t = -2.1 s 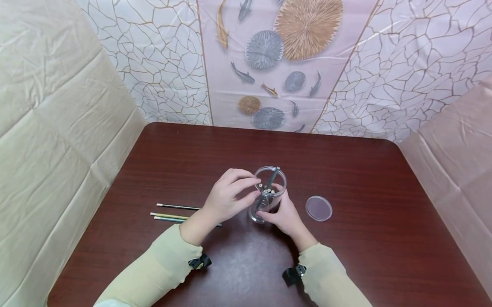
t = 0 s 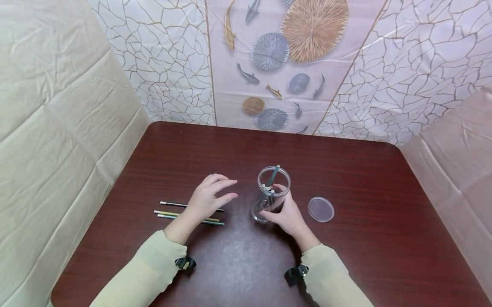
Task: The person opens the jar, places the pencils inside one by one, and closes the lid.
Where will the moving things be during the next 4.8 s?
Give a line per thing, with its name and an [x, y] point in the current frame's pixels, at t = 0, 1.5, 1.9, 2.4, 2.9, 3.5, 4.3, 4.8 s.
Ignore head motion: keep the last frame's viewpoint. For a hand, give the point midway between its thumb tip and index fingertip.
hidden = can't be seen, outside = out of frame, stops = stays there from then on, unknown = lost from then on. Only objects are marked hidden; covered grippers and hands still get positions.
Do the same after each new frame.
black pencil: [187, 206] [187, 206] [187, 206] [192, 205] [195, 198] [204, 185] [213, 171] [221, 165]
left hand: [242, 189] [227, 205] [226, 209] [226, 208] [227, 199] [225, 181] [223, 168] [224, 162]

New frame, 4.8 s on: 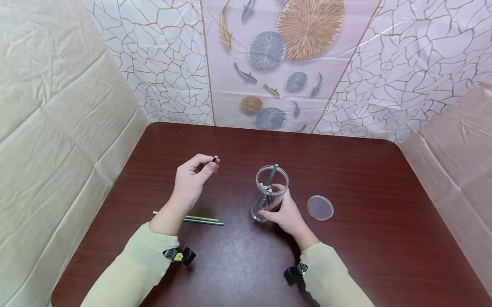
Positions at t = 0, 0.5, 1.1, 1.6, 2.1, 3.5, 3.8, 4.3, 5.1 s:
black pencil: [211, 165] [211, 172] [219, 169] [222, 166] [227, 162] [248, 171] [251, 173] [258, 178] [263, 187]
left hand: [222, 162] [219, 156] [207, 150] [202, 146] [203, 148] [240, 166] [246, 169] [257, 176] [268, 185]

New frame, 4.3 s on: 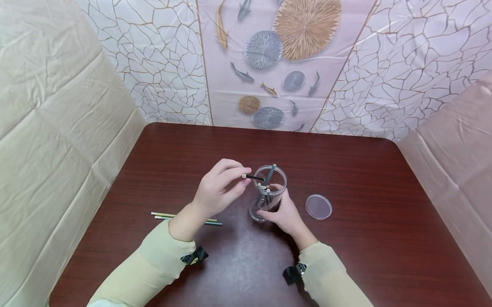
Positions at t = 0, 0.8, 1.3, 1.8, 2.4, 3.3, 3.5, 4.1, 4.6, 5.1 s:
black pencil: [255, 178] [260, 187] [263, 189] [266, 189] hidden hidden hidden hidden hidden hidden
left hand: [254, 176] [266, 185] [270, 187] [271, 187] [268, 187] [255, 191] [253, 192] [238, 198] [228, 207] [223, 216]

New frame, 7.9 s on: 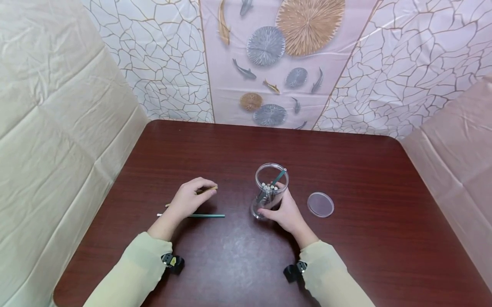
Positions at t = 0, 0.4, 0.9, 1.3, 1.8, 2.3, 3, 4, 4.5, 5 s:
yellow pencil: [193, 195] [204, 190] [216, 187] [221, 179] [224, 177] [222, 173] [222, 163] [233, 160] [247, 165] [253, 168]
left hand: [221, 188] [217, 172] [217, 165] [213, 159] [208, 154] [202, 149] [194, 140] [204, 142] [221, 152] [230, 158]

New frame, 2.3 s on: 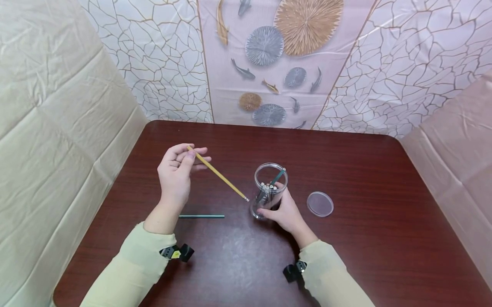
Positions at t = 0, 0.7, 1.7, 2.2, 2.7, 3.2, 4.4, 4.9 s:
yellow pencil: [219, 174] [219, 163] [228, 160] [241, 166] [246, 169] [251, 172] [264, 182] [266, 183]
left hand: [201, 149] [193, 141] [203, 143] [219, 152] [229, 158] [239, 164] [263, 180] [267, 182]

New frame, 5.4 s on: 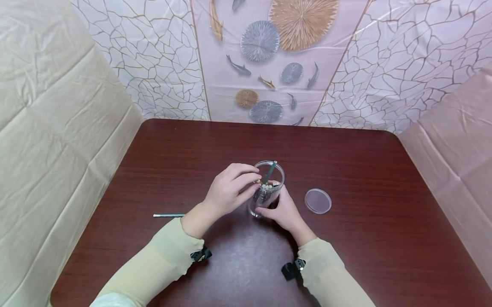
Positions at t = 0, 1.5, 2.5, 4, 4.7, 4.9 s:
left hand: [265, 181] [266, 182] [270, 179] [249, 177] [230, 193] [228, 198]

